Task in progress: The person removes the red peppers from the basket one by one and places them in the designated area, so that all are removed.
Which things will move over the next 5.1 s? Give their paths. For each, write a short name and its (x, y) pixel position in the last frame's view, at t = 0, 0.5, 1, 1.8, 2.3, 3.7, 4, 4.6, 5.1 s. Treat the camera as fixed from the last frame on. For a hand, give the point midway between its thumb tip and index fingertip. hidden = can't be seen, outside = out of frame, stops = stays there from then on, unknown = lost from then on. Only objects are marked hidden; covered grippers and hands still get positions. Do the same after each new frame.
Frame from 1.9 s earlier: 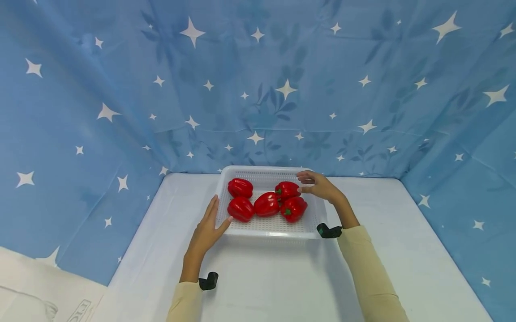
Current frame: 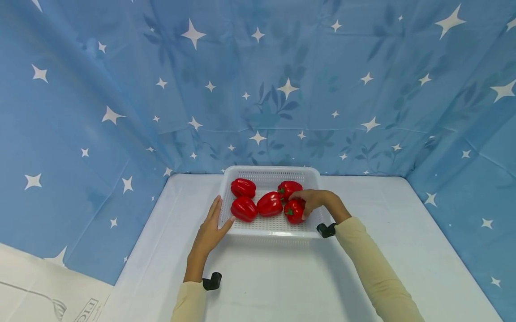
red bell pepper: (296, 210) (296, 212) (297, 211) (297, 211) (296, 204) (333, 178) (340, 183) (345, 195) (346, 197)
right hand: (300, 211) (298, 212) (298, 211) (298, 210) (298, 202) (339, 177) (347, 183) (352, 194) (353, 198)

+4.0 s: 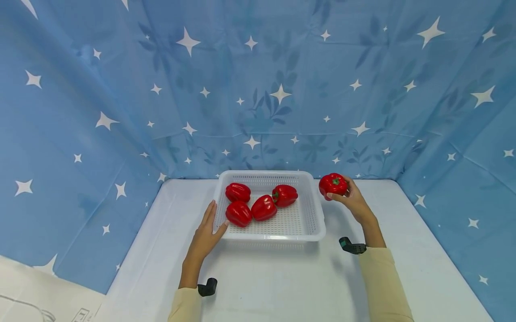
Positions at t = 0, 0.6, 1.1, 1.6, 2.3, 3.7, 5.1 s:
red bell pepper: (333, 186) (338, 198) stops
right hand: (340, 186) (345, 197) (346, 201) (345, 201) (346, 202) (356, 194) (299, 186)

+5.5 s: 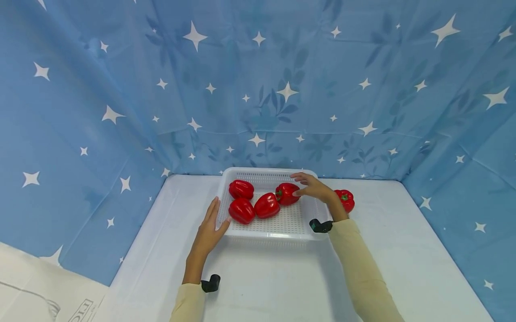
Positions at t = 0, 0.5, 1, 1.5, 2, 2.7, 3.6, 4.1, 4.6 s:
red bell pepper: (288, 193) (288, 194) (288, 194) (288, 193) (288, 194) (290, 193) (287, 185) (291, 181) (305, 172)
right hand: (296, 186) (292, 188) (291, 191) (291, 192) (291, 193) (294, 191) (293, 182) (297, 180) (313, 171)

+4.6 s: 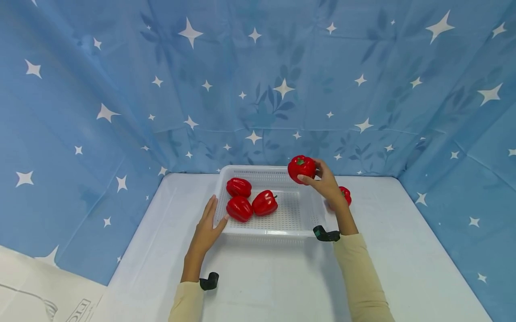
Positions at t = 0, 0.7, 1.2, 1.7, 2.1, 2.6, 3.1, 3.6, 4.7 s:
red bell pepper: (302, 169) (348, 166) (369, 177) (370, 190) (366, 199) stops
right hand: (310, 168) (356, 167) (378, 177) (381, 190) (377, 200) stops

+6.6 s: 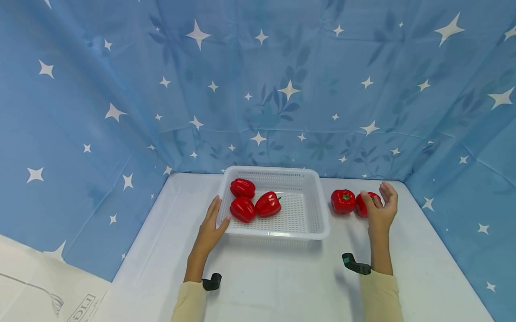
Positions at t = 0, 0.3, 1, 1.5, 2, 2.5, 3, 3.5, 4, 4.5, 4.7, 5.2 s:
red bell pepper: (268, 204) (268, 204) (268, 204) (268, 204) (268, 204) (268, 204) (268, 204) (267, 204) (269, 203) (273, 198) (273, 196) (278, 192)
right hand: (380, 186) (359, 182) (313, 182) (295, 185) (286, 192) (279, 196) (275, 201) (272, 203) (273, 203) (277, 197) (278, 196) (284, 190)

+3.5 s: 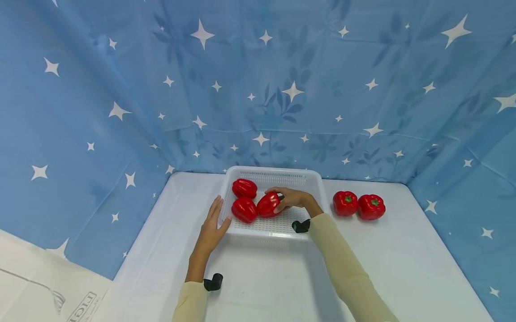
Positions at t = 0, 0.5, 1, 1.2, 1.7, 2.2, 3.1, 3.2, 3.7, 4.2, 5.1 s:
red bell pepper: (269, 205) (271, 203) (275, 199) (275, 197) (280, 193) (284, 189) (292, 184) (294, 184) (305, 186) (318, 190) (346, 199)
right hand: (273, 204) (275, 203) (279, 198) (280, 196) (286, 191) (289, 186) (297, 181) (299, 181) (310, 182) (323, 187) (354, 198)

